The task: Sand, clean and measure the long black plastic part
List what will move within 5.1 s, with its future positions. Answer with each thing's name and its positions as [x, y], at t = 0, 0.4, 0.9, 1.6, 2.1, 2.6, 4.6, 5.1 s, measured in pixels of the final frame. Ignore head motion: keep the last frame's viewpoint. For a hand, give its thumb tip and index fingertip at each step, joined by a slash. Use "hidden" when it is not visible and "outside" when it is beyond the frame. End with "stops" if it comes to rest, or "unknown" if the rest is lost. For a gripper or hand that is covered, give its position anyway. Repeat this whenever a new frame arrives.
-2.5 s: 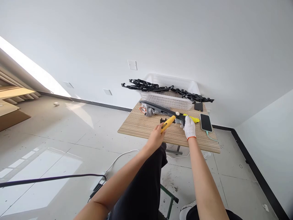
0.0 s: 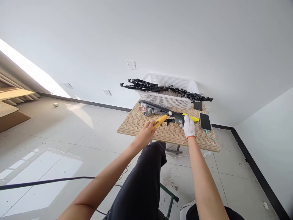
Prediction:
yellow rotary tool: [159, 122] [154, 123] [152, 122] [157, 122] [159, 123] [143, 119] [131, 118] [131, 118]
left hand: [155, 128]/[156, 121] [150, 129]/[151, 123] [149, 128]/[149, 122] [155, 129]/[155, 122] [157, 130]/[157, 122] [142, 124]/[140, 120] [155, 116]/[156, 115] unknown
right hand: [186, 115]/[183, 117] [186, 115]/[183, 117] [186, 115]/[183, 118] [186, 115]/[183, 117] [186, 115]/[183, 118] [186, 115]/[183, 117] [175, 122]/[178, 121] [183, 121]/[185, 124]

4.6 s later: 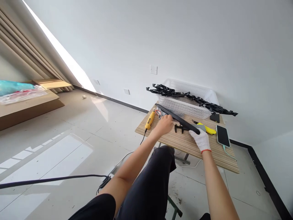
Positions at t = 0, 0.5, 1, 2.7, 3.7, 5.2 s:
long black plastic part: [177, 118] [176, 115] [195, 102] [181, 113] [179, 118] [183, 108]
gray cloth: [162, 114] [169, 117] [183, 123] hidden [156, 110] [199, 135]
right hand: [190, 131]/[194, 130] [201, 131]/[201, 134] [214, 130]/[209, 133] [212, 132]/[206, 137] [210, 133]/[205, 138] [216, 135]/[209, 134]

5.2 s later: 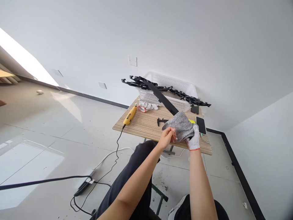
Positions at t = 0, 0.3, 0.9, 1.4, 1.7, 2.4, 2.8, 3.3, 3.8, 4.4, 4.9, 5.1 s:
long black plastic part: [165, 101] [156, 117] [156, 126] [157, 128] [157, 129] [155, 129] [154, 129] [154, 129] [157, 130] [156, 130] [157, 130] [158, 132]
gray cloth: [180, 126] [176, 135] [179, 127] [178, 130] [180, 130] [177, 129] [173, 130] [176, 131] [189, 135] [181, 129] [190, 134] [193, 136]
left hand: [176, 128]/[174, 132] [157, 118]/[159, 113] [157, 123]/[161, 122] [163, 126]/[161, 127] [163, 126]/[161, 127] [160, 122]/[164, 127] [159, 122]/[164, 124] [157, 122]/[161, 126] [159, 124]/[162, 129] [155, 124]/[159, 121] [157, 124]/[160, 130] [159, 125]/[161, 132]
right hand: [194, 126]/[189, 126] [190, 126]/[186, 127] [186, 113]/[192, 111] [172, 132]/[178, 122] [164, 136]/[168, 128] [161, 134]/[167, 126] [157, 135]/[160, 128] [158, 135]/[166, 126] [174, 129]/[179, 125] [168, 130]/[171, 124] unknown

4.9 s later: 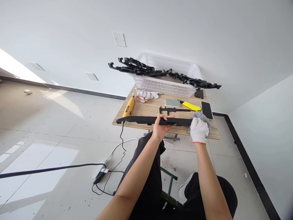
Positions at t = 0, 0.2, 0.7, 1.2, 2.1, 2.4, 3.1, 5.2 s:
long black plastic part: [161, 121] [162, 123] [165, 123] [161, 125] [161, 123] [160, 124] [168, 120] [170, 120]
gray cloth: [196, 121] [199, 122] [199, 122] [189, 122] [194, 121] [191, 124] [194, 125] [188, 125]
left hand: [160, 114]/[165, 120] [162, 115]/[165, 123] [169, 117]/[169, 124] [167, 119]/[170, 120] [153, 115]/[168, 111] [156, 116]/[175, 116] [165, 119]/[172, 115] [155, 114]/[164, 114]

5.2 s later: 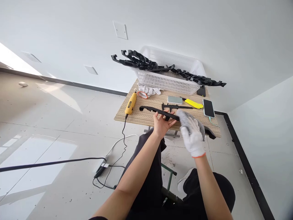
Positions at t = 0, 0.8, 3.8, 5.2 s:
long black plastic part: [173, 117] [181, 120] [182, 122] [185, 131]
gray cloth: [191, 123] [163, 112] hidden [185, 111]
left hand: [158, 111]/[167, 111] [151, 116]/[158, 107] [185, 129]/[186, 122] [190, 135]/[189, 135]
right hand: [184, 128]/[184, 117] [149, 119]/[151, 109] unknown

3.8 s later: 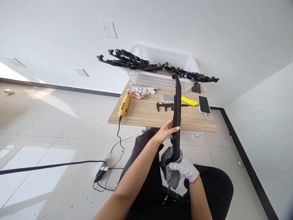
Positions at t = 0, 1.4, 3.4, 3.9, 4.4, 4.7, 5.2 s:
long black plastic part: [177, 119] [181, 128] [175, 124] [170, 117] [167, 114] [165, 113] [162, 113]
gray cloth: hidden [180, 108] [171, 114] [172, 133] [170, 132] [169, 128] [166, 128]
left hand: [180, 126]/[182, 119] [185, 132]/[185, 132] [176, 127]/[178, 125] [161, 119]/[173, 120] unknown

